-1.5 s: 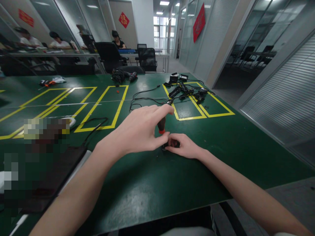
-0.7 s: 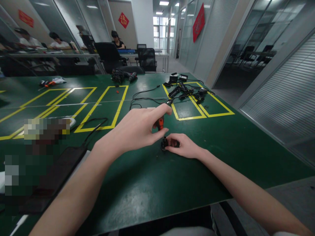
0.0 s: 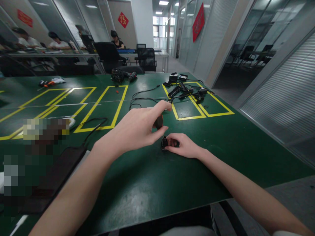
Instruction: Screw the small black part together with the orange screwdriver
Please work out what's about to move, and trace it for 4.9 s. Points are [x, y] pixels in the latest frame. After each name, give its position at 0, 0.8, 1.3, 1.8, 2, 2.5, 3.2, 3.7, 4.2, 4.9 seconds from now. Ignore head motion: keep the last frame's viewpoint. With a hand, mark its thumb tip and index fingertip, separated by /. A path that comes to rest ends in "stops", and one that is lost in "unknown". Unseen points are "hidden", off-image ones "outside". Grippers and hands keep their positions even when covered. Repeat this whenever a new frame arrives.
left hand: [163, 127]/[169, 114] [164, 128]/[166, 120] [163, 131]/[165, 119] [162, 131]/[174, 112] [163, 131]/[174, 109] [163, 131]/[177, 110] [163, 130]/[177, 113] [164, 129]/[175, 114] [162, 125]/[173, 117] [162, 127]/[174, 122]

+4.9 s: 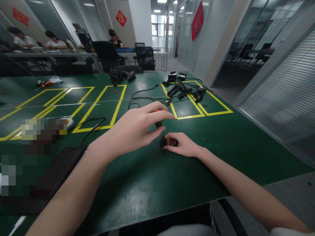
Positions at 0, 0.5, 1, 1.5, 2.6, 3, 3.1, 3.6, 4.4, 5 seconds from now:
left hand: [161, 126]/[172, 122] [161, 129]/[167, 123] [161, 125]/[175, 117] [163, 127]/[174, 120] [164, 128]/[181, 113] [162, 129]/[181, 115] [162, 129]/[181, 114] [163, 128]/[181, 114] stops

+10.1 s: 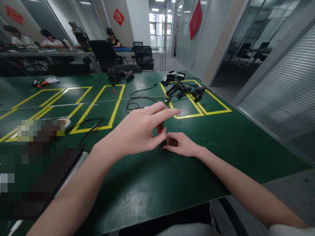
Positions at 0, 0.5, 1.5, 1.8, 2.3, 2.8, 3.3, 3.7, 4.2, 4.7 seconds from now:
left hand: [163, 126]/[180, 114] [166, 129]/[171, 121] [163, 127]/[169, 121] [164, 130]/[168, 120] [161, 129]/[170, 118] [162, 128]/[172, 111] [162, 131]/[174, 111] [162, 130]/[176, 111] [162, 132]/[176, 112] [161, 133]/[177, 112]

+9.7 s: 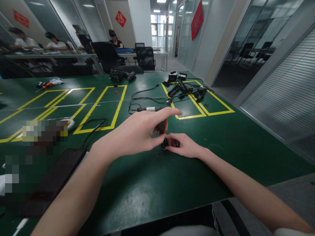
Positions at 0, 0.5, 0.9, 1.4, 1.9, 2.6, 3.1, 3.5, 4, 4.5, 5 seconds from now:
left hand: [164, 134]/[180, 115] [164, 133]/[179, 116] [164, 133]/[179, 115] [163, 135]/[179, 118] [163, 133]/[178, 114] [164, 135]/[180, 113] [163, 132]/[178, 111] [163, 133]/[181, 112] [168, 132]/[181, 112] [167, 129]/[176, 107] [167, 130]/[174, 109]
right hand: [166, 149]/[166, 144] [166, 149]/[166, 145] [166, 149]/[166, 144] [167, 149]/[166, 144] [166, 149]/[167, 145] [166, 149]/[165, 144] [166, 149]/[166, 145] [166, 148]/[167, 145] [167, 148]/[169, 147] [167, 146]/[164, 137] [166, 147]/[164, 139]

